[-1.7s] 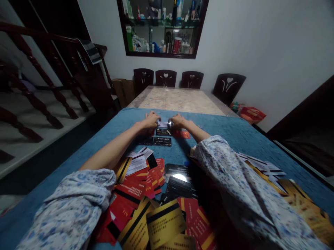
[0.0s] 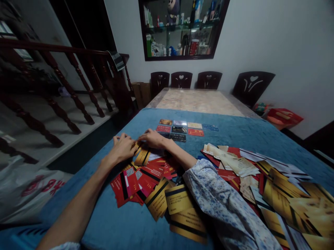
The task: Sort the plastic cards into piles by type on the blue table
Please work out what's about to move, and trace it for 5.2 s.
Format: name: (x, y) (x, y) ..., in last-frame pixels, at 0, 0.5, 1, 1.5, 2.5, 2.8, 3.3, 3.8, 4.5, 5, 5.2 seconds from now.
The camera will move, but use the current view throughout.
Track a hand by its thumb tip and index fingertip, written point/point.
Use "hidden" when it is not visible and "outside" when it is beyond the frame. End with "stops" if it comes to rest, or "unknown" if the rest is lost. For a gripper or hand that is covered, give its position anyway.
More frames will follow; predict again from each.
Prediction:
gold card with black stripe: (137, 147) (136, 146) (136, 144) (135, 139) (137, 139) (138, 137) (142, 126) (155, 118) (164, 118) stops
left hand: (137, 147)/(135, 149) (137, 152)/(134, 153) (133, 150)/(133, 152) (129, 142)/(136, 139) (132, 145)/(136, 136) (134, 143)/(137, 134) (138, 134)/(143, 125) (151, 125)/(155, 118) (159, 123)/(161, 122) unknown
right hand: (147, 142)/(138, 144) (144, 143)/(138, 145) (145, 144)/(138, 143) (144, 138)/(141, 138) (147, 142)/(141, 135) (147, 142)/(141, 133) (151, 132)/(149, 126) (162, 124)/(161, 119) (170, 123)/(169, 121) stops

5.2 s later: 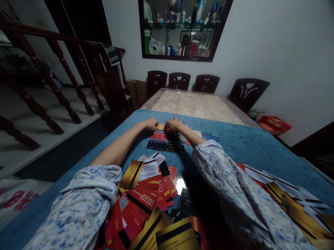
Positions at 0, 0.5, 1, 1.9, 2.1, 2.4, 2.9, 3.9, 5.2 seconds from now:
gold card with black stripe: (132, 174) (132, 174) (132, 174) (132, 174) (132, 174) (132, 174) (134, 169) (134, 161) (135, 155)
left hand: (153, 131)/(157, 128) (154, 130)/(157, 128) (153, 129)/(155, 124) (136, 141)/(140, 140) (131, 147)/(136, 145) (126, 153)/(134, 148) (132, 160)/(133, 163) (127, 163)/(131, 164) (127, 156)/(134, 148)
right hand: (167, 130)/(166, 128) (167, 131)/(167, 129) (167, 130)/(167, 128) (152, 143)/(147, 143) (146, 154)/(140, 155) (143, 166)/(132, 167) (143, 168)/(139, 162) (141, 156)/(141, 158) (147, 156)/(138, 146)

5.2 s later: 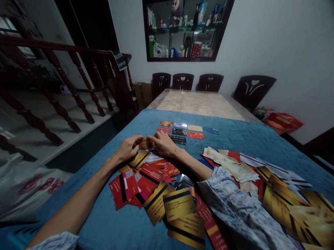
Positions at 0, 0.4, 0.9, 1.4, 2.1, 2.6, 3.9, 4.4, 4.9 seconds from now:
gold card with black stripe: (145, 144) (146, 141) (147, 138) (152, 130) (163, 123) (165, 121) (165, 122) stops
left hand: (138, 145)/(144, 140) (142, 146)/(145, 137) (142, 143)/(146, 134) (148, 136)/(151, 127) (157, 127)/(161, 122) (159, 125)/(162, 123) (160, 126)/(161, 126) (153, 124)/(157, 120) (146, 130)/(150, 127)
right hand: (155, 146)/(147, 137) (155, 145)/(150, 135) (153, 144)/(153, 135) (158, 137)/(159, 130) (169, 128)/(169, 124) (170, 127)/(170, 124) (172, 126)/(171, 124) (171, 125)/(172, 123) (167, 128)/(166, 126)

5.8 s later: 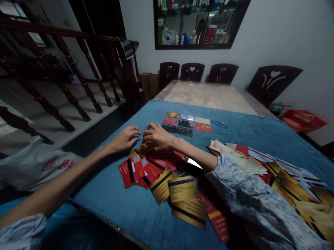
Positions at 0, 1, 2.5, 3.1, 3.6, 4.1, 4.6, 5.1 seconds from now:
red card: (128, 172) (128, 172) (138, 159) (146, 156) (153, 149) (164, 140) (163, 137) (161, 141)
left hand: (138, 138)/(142, 137) (141, 138)/(144, 141) (132, 166)/(134, 171) (137, 159)/(143, 157) (144, 153)/(147, 154) (159, 146)/(161, 145) (161, 142)/(162, 141) (154, 144)/(155, 144)

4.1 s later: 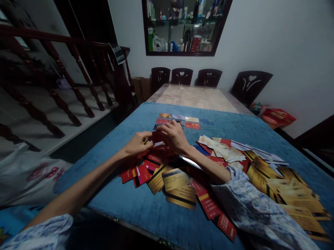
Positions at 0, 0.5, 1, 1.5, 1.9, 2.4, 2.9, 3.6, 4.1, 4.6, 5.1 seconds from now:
red card: (158, 137) (156, 135) (155, 139) (154, 141) (154, 141) (159, 134) (176, 128) (191, 124) stops
left hand: (153, 143)/(155, 142) (155, 139)/(156, 139) (149, 142)/(149, 142) (148, 142)/(152, 136) (149, 142)/(153, 136) (154, 139)/(157, 129) (171, 133)/(174, 125) (185, 128)/(186, 125) stops
right hand: (158, 132)/(155, 131) (156, 138)/(155, 135) (163, 139)/(159, 136) (165, 143)/(159, 134) (165, 145)/(160, 135) (168, 139)/(166, 131) (184, 134)/(183, 129) (197, 129)/(197, 127) (199, 128)/(198, 127) (198, 128)/(195, 124) (198, 127)/(195, 126)

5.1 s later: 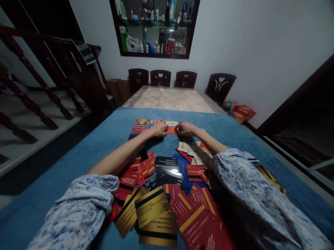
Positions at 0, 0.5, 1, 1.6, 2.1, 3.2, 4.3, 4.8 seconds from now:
gold card with black stripe: hidden hidden hidden (114, 163) (114, 159) (117, 160) (113, 153) (114, 151)
left hand: (166, 133)/(166, 133) (147, 132)/(149, 131) (129, 141)/(132, 139) (114, 155)/(112, 157) (120, 165)/(113, 165) (112, 166)/(116, 163) (105, 155)/(114, 154) (106, 154)/(114, 147)
right hand: (178, 133)/(175, 131) (177, 131)/(175, 128) (165, 129)/(161, 130) (124, 152)/(117, 149) (125, 162)/(116, 160) (126, 162)/(124, 158) (127, 149)/(120, 144) (127, 149)/(120, 144)

